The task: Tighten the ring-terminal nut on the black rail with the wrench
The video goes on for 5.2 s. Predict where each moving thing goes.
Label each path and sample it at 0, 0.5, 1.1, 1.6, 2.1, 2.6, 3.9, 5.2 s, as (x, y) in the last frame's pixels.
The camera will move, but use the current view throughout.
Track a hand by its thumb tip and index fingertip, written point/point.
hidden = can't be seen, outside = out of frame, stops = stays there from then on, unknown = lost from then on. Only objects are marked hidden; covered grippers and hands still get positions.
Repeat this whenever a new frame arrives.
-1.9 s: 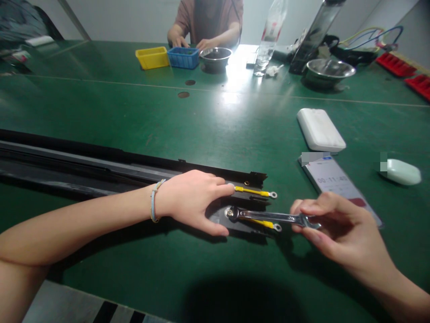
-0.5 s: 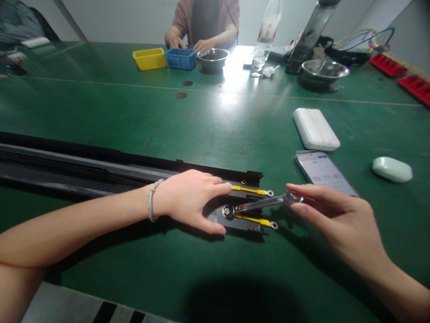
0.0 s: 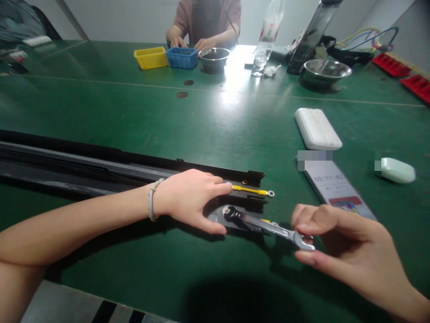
silver combination ratchet wrench: (269, 227) (264, 213) (266, 220) (269, 232) (264, 215) (263, 211) (263, 210) (267, 225)
left hand: (225, 232)/(223, 199) (222, 237)/(220, 203) (223, 236)/(222, 201) (227, 231)/(225, 198) (222, 237)/(220, 202) (222, 239)/(220, 203) (222, 240)/(220, 204) (223, 233)/(221, 200)
right hand: (290, 249)/(303, 239) (290, 218)/(291, 204) (290, 232)/(298, 220) (289, 265)/(310, 254) (286, 220)/(287, 206) (288, 212)/(285, 198) (290, 209)/(285, 194) (285, 243)/(295, 231)

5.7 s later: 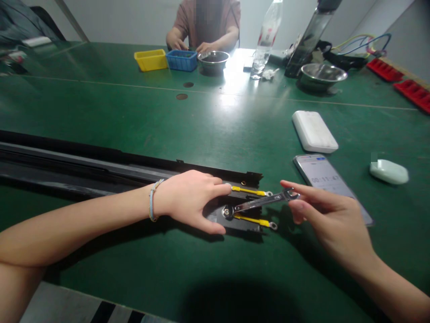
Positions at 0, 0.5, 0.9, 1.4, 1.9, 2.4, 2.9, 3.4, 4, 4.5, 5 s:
silver combination ratchet wrench: (261, 202) (265, 215) (266, 220) (262, 206) (254, 203) (254, 205) (254, 206) (254, 209) (264, 207) (265, 212) (265, 212)
left hand: (225, 232)/(223, 199) (226, 225)/(224, 196) (227, 223)/(225, 193) (222, 231)/(221, 199) (225, 231)/(225, 197) (231, 206)/(236, 199) (231, 201)/(220, 200) (231, 196)/(216, 199) (235, 220)/(225, 193) (228, 240)/(228, 192) (225, 226)/(223, 196)
right hand: (285, 198)/(277, 184) (285, 230)/(292, 219) (285, 249)/(300, 238) (283, 204)/(286, 201) (279, 202)/(281, 208) (280, 207)/(282, 213) (271, 213)/(270, 208) (265, 224)/(260, 210) (280, 217)/(276, 210) (280, 219)/(277, 215) (280, 218)/(274, 216)

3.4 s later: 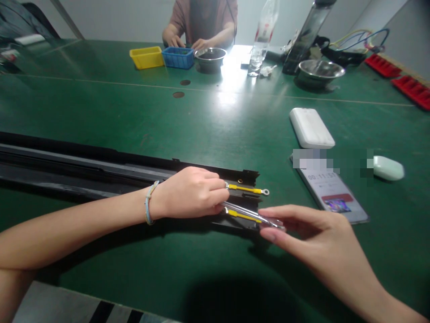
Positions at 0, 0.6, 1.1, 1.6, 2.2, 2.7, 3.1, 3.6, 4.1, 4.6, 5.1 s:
silver combination ratchet wrench: (249, 214) (259, 211) (260, 215) (260, 215) (261, 215) (261, 215) (261, 216) (261, 216) (261, 211) (259, 225) (253, 216)
left hand: (226, 199)/(211, 203) (229, 224)/(220, 196) (222, 245)/(224, 194) (220, 230)/(218, 198) (221, 229)/(217, 198) (221, 228)/(217, 198) (223, 228)/(219, 197) (223, 229)/(219, 198) (224, 237)/(220, 203) (219, 231)/(216, 198) (213, 239)/(209, 202)
right hand: (259, 230)/(255, 214) (275, 221)/(271, 214) (275, 222)/(272, 218) (276, 222)/(270, 219) (276, 222)/(271, 220) (274, 223)/(271, 222) (272, 222)/(270, 222) (280, 231)/(266, 212) (284, 210)/(274, 194) (281, 252)/(285, 236) (277, 228)/(283, 213)

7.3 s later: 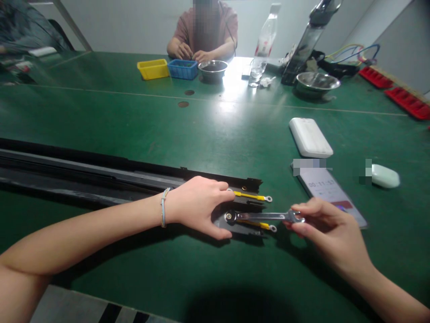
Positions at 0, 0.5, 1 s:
silver combination ratchet wrench: (264, 216) (274, 204) (288, 189)
left hand: (228, 235)/(224, 205) (233, 219)/(227, 191) (247, 213)/(238, 180)
right hand: (288, 224)/(293, 215) (305, 217)/(317, 210) (316, 190)/(322, 184)

